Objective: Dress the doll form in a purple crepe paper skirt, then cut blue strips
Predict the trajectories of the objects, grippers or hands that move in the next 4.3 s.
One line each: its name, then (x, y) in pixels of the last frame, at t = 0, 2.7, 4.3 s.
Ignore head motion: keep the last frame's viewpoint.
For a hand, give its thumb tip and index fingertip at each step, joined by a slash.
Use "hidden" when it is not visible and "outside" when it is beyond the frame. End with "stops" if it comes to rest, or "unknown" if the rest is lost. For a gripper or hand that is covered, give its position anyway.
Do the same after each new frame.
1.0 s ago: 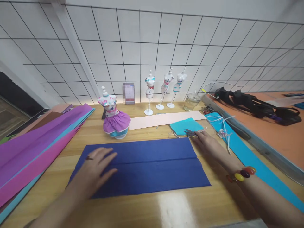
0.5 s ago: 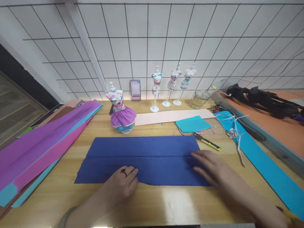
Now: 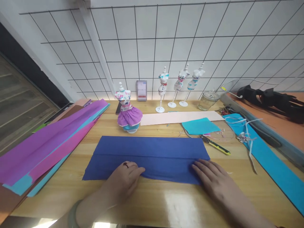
dark blue crepe paper sheet: (150, 158) (149, 144) (142, 147)
left hand: (135, 174)/(145, 172) (101, 148)/(100, 149) (111, 150)/(111, 139)
right hand: (203, 178)/(192, 168) (207, 156)/(208, 150) (194, 161)/(189, 148)

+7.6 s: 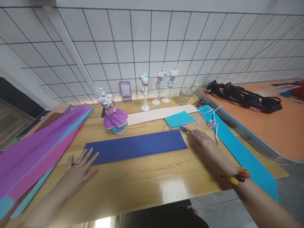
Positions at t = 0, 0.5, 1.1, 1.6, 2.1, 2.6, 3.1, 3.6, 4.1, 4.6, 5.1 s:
dark blue crepe paper sheet: (138, 146) (138, 146) (139, 144) (141, 142) (142, 142) (141, 142) (141, 142) (139, 143) stops
yellow and black thread snips: (190, 132) (198, 134) (195, 147) (194, 147) (195, 148) (194, 149) (191, 150) (189, 149) stops
left hand: (96, 167)/(99, 153) (119, 153)/(118, 146) (171, 154)/(170, 141) (171, 153)/(171, 144) (169, 148)/(172, 143) (169, 149)/(172, 144) (169, 149)/(172, 144) (169, 151)/(172, 147) stops
right hand: (195, 141)/(189, 134) (204, 140)/(198, 132) (197, 149)/(192, 147) (195, 148)/(192, 147) (195, 150)/(190, 147) (195, 150)/(188, 147) (191, 152)/(185, 150) (190, 151)/(186, 149) (190, 152)/(189, 152) (187, 152)/(186, 152) (187, 152)/(187, 150)

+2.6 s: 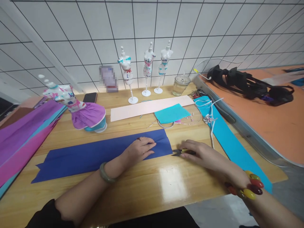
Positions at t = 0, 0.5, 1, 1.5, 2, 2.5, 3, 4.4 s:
yellow and black thread snips: (183, 152) (179, 154) (178, 153) (179, 153) (176, 154) (176, 154) (173, 154) (168, 156)
right hand: (183, 155)/(177, 149) (179, 157)/(172, 152) (177, 156)/(174, 152) (178, 157)/(177, 155) (174, 158)/(173, 156) (175, 157)/(175, 153) (171, 158)/(171, 151) (167, 160)/(169, 154)

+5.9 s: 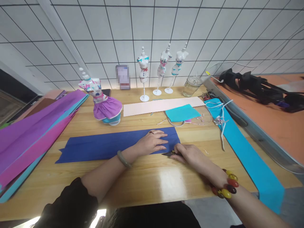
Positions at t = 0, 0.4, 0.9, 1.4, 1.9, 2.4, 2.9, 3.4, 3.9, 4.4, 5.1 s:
yellow and black thread snips: (174, 152) (172, 152) (170, 153) (168, 152) (167, 152) (165, 152) (163, 153) (160, 154) (160, 154) (156, 155) (154, 154)
left hand: (166, 149)/(168, 144) (166, 149)/(168, 144) (166, 149)/(168, 144) (166, 149)/(168, 143) (165, 148)/(168, 143) (165, 147)/(168, 143) (164, 146)/(168, 143) (164, 145)/(168, 144) (146, 151)/(152, 140) (143, 149)/(150, 142) unknown
right hand: (172, 156)/(177, 155) (171, 156)/(176, 155) (169, 156)/(174, 155) (167, 156)/(172, 156) (165, 157)/(170, 157) (163, 157)/(169, 156) (161, 157)/(167, 157) (159, 157)/(164, 157) (158, 158)/(164, 157) (154, 158)/(160, 157) (152, 157)/(157, 156)

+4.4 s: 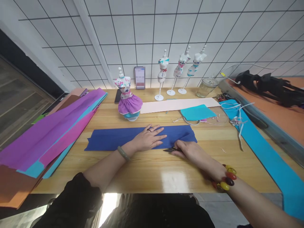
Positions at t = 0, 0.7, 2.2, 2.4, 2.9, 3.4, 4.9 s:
yellow and black thread snips: (174, 149) (172, 148) (164, 149) (164, 149) (162, 149) (158, 150) (205, 135)
right hand: (173, 152)/(178, 151) (171, 150)/(175, 150) (163, 152)/(167, 152) (163, 152)/(168, 152) (161, 152)/(165, 152) (158, 152)/(162, 152) (198, 137)/(201, 131)

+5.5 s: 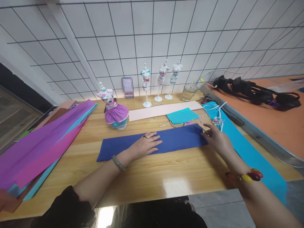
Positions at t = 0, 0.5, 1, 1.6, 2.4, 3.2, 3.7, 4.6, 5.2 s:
dark blue crepe paper sheet: (156, 141) (163, 141) stops
yellow and black thread snips: (206, 132) (189, 150) (185, 155) (191, 154) (188, 151) (180, 152) (178, 151) (175, 151) (172, 150)
left hand: (158, 150)/(162, 142) (161, 146)/(163, 138) (162, 141)/(160, 139) (161, 137)/(160, 139) (161, 137)/(159, 138) (163, 149)/(166, 138) (161, 152)/(167, 146) stops
right hand: (201, 133)/(203, 125) (189, 152)/(188, 147) (187, 158)/(183, 153) (193, 158)/(190, 152) (189, 153)/(189, 149) (181, 155)/(180, 150) (179, 153)/(179, 150) (177, 153)/(176, 150) (174, 153)/(174, 151)

